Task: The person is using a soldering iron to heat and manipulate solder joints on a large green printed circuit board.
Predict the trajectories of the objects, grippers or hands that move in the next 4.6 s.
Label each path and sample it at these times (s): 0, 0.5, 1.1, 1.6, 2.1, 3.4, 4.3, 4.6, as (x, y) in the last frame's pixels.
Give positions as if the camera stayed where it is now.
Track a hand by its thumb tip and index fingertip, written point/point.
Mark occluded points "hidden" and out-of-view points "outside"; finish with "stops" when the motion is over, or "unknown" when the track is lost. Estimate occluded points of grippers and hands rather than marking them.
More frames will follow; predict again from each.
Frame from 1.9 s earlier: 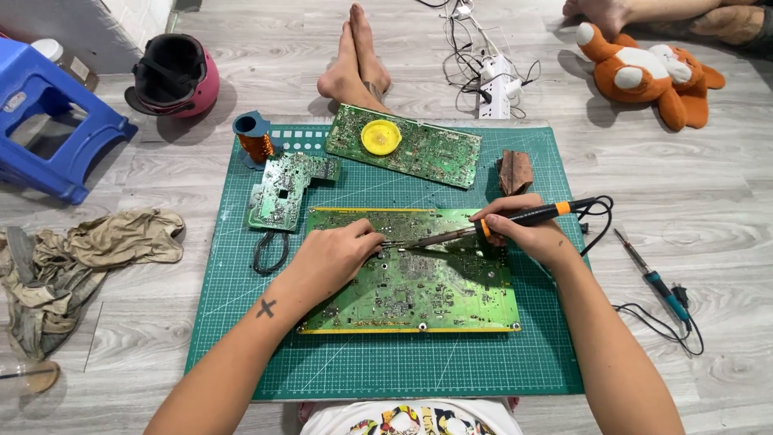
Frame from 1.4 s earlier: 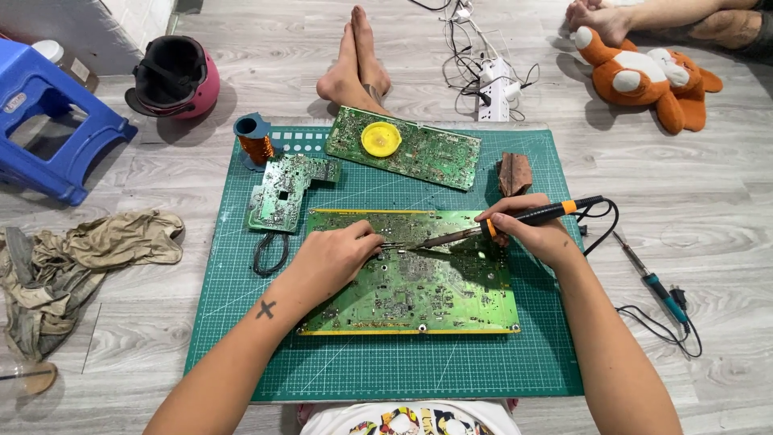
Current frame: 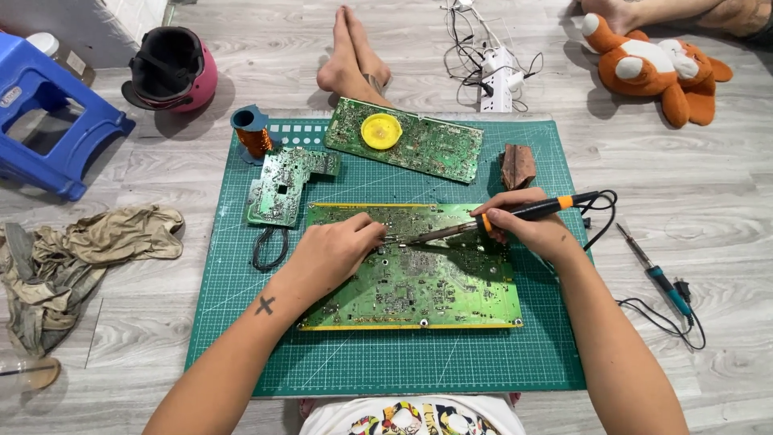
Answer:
black and orange soldering iron: (502, 217) (520, 212) (514, 210) (508, 213) (513, 210) stops

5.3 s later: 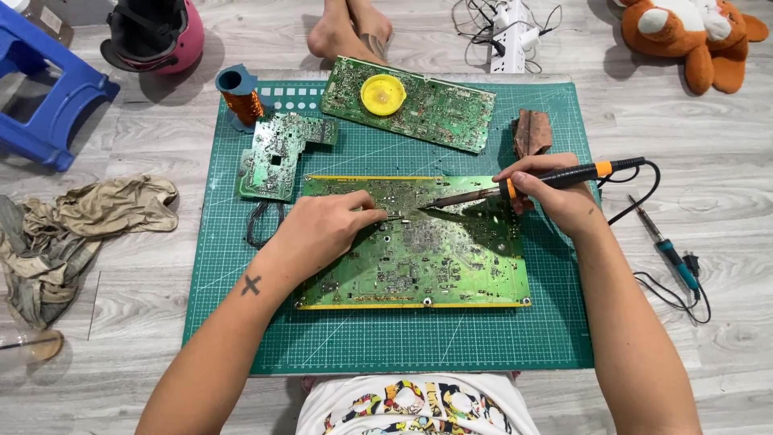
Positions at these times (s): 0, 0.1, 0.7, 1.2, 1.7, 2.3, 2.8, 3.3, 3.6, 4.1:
left hand: (372, 217)/(376, 221) (372, 219)/(376, 223) (365, 216)/(374, 222) (366, 222)/(374, 224) (366, 221)/(376, 224) (367, 221)/(379, 222) (367, 222)/(379, 218) (366, 220)/(379, 217) (365, 213)/(377, 213) (358, 208)/(373, 213)

